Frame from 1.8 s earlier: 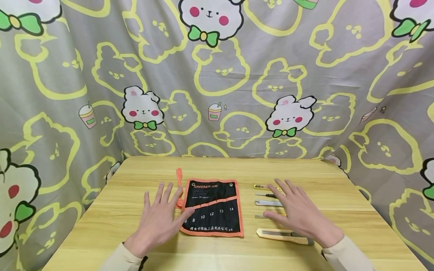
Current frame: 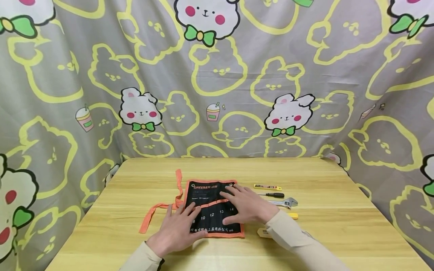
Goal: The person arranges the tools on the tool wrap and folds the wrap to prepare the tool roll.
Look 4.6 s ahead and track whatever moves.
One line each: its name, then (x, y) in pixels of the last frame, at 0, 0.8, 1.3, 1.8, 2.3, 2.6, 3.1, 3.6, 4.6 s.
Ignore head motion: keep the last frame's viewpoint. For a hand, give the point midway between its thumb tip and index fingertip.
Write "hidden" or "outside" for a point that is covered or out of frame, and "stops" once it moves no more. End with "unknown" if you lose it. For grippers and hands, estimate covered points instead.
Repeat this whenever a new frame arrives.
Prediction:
left hand: (205, 223) (205, 226) (203, 227) (202, 227) (200, 225) (199, 223) (198, 219) (198, 216) (199, 212)
right hand: (221, 208) (220, 207) (218, 209) (219, 210) (219, 211) (219, 212) (219, 215) (218, 219) (216, 225)

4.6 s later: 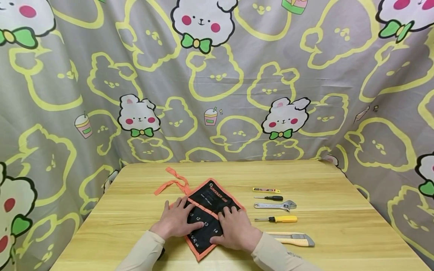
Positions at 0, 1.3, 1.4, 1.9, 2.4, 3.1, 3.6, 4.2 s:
left hand: (198, 216) (201, 229) (200, 229) (200, 230) (195, 228) stops

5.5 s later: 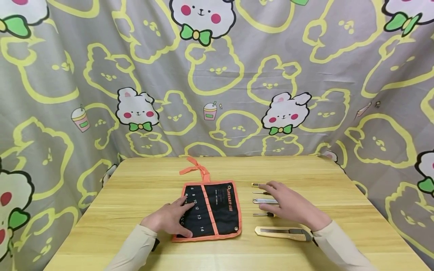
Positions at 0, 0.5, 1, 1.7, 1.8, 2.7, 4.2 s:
pale yellow utility knife: (283, 233) (283, 233) (283, 233) (283, 233) (283, 233) (286, 235) (268, 226)
right hand: (259, 197) (279, 208) (290, 226) (290, 236) (290, 236) (290, 238) (276, 225)

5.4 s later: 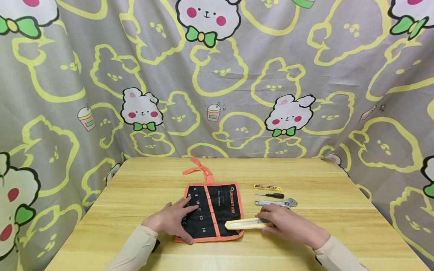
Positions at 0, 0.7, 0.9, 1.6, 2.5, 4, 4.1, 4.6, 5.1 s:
pale yellow utility knife: (252, 224) (246, 225) (246, 226) (239, 228) (231, 229) (229, 229) stops
right hand: (259, 227) (254, 230) (253, 230) (247, 232) (239, 236) (247, 234) (247, 235) (243, 236) (240, 236)

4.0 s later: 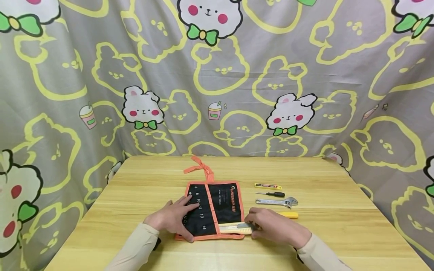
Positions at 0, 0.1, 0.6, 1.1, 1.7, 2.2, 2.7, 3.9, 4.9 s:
right hand: (248, 233) (247, 233) (244, 234) (240, 235) (237, 234) (234, 234) (231, 234) unknown

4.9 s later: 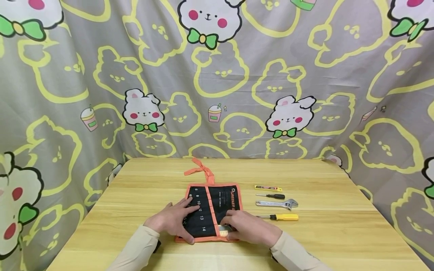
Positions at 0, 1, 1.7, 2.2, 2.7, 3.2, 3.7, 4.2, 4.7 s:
right hand: (222, 235) (236, 226) (264, 211) (283, 215) stops

